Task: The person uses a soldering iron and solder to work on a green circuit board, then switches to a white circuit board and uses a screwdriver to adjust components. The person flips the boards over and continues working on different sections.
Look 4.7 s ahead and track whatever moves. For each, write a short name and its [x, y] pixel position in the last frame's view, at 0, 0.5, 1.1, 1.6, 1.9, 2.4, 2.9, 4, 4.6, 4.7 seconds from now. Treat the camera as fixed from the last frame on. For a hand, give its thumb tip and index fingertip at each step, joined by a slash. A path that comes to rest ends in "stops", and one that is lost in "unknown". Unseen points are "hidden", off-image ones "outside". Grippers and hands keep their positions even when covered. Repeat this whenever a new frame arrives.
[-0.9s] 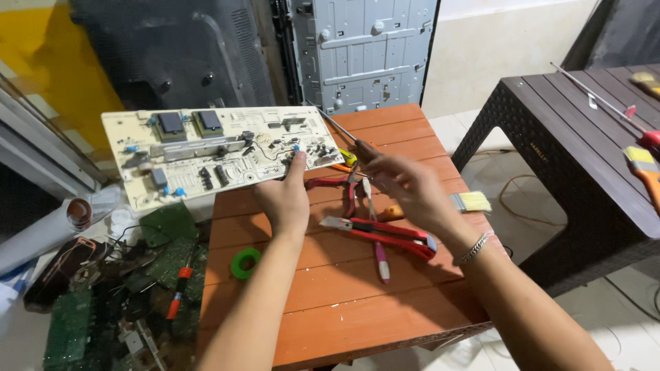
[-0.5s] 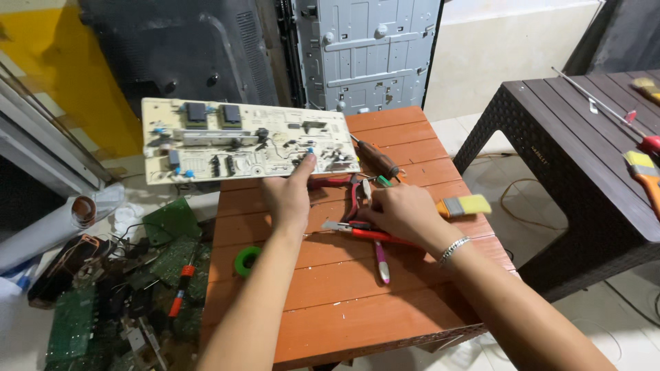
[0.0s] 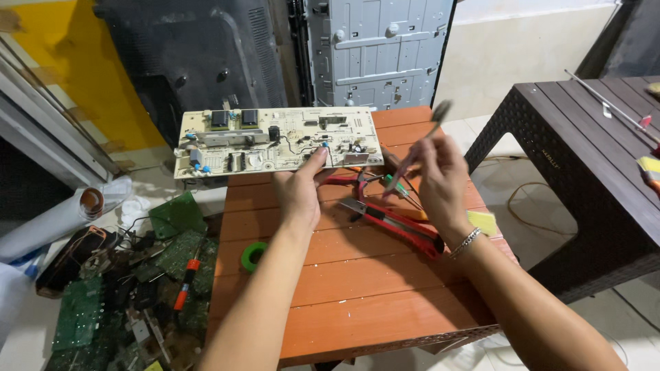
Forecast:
white circuit board: [278, 141] [299, 134] [314, 139] [285, 136] [296, 139] [309, 149] [347, 175] [332, 159] [356, 182] [351, 181]
pink and white toothbrush: [415, 153] [398, 160] [386, 164] [409, 152] [403, 159] [398, 165] [391, 171] [408, 185] stops
red utility knife: [398, 226] [398, 226] [398, 226] [398, 226] [398, 226] [398, 226] [398, 226] [420, 249] [422, 164] [419, 172]
left hand: [329, 154]/[318, 153] [347, 165]/[327, 140] [342, 175]/[332, 163] [304, 140]/[300, 139] [316, 139]/[312, 140] [321, 140]/[304, 147] [334, 129]/[330, 147] [294, 132]/[302, 132] [358, 162]/[351, 174] [369, 166]/[348, 170]
right hand: [423, 139]/[414, 147] [401, 170]/[404, 158] [398, 171]/[392, 167] [420, 159]/[416, 158] [411, 164]/[407, 160] [410, 170]/[407, 170] [407, 172]/[401, 171] [396, 224]/[401, 213] [412, 173]/[413, 145] [412, 179]/[409, 158]

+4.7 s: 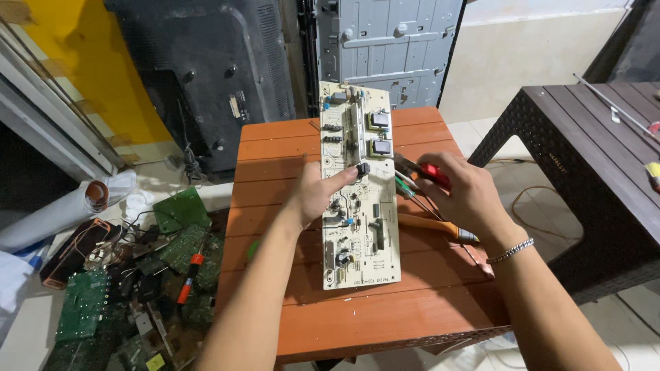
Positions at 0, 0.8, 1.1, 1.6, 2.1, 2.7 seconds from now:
white circuit board: [358, 182] [359, 183] [362, 183] [362, 185] [364, 184] [336, 148]
red utility knife: [431, 174] [431, 179] [428, 179] [434, 180] [442, 177] [427, 159]
left hand: [377, 167]/[355, 172] [369, 167]/[349, 183] [363, 172]/[348, 190] [364, 172]/[342, 186] [363, 174]/[347, 189] [293, 134]/[305, 134]
right hand: [419, 181]/[417, 160] [404, 181]/[390, 170] [404, 182]/[391, 170] [402, 186]/[389, 177] [401, 183]/[388, 174] [434, 164]/[421, 151]

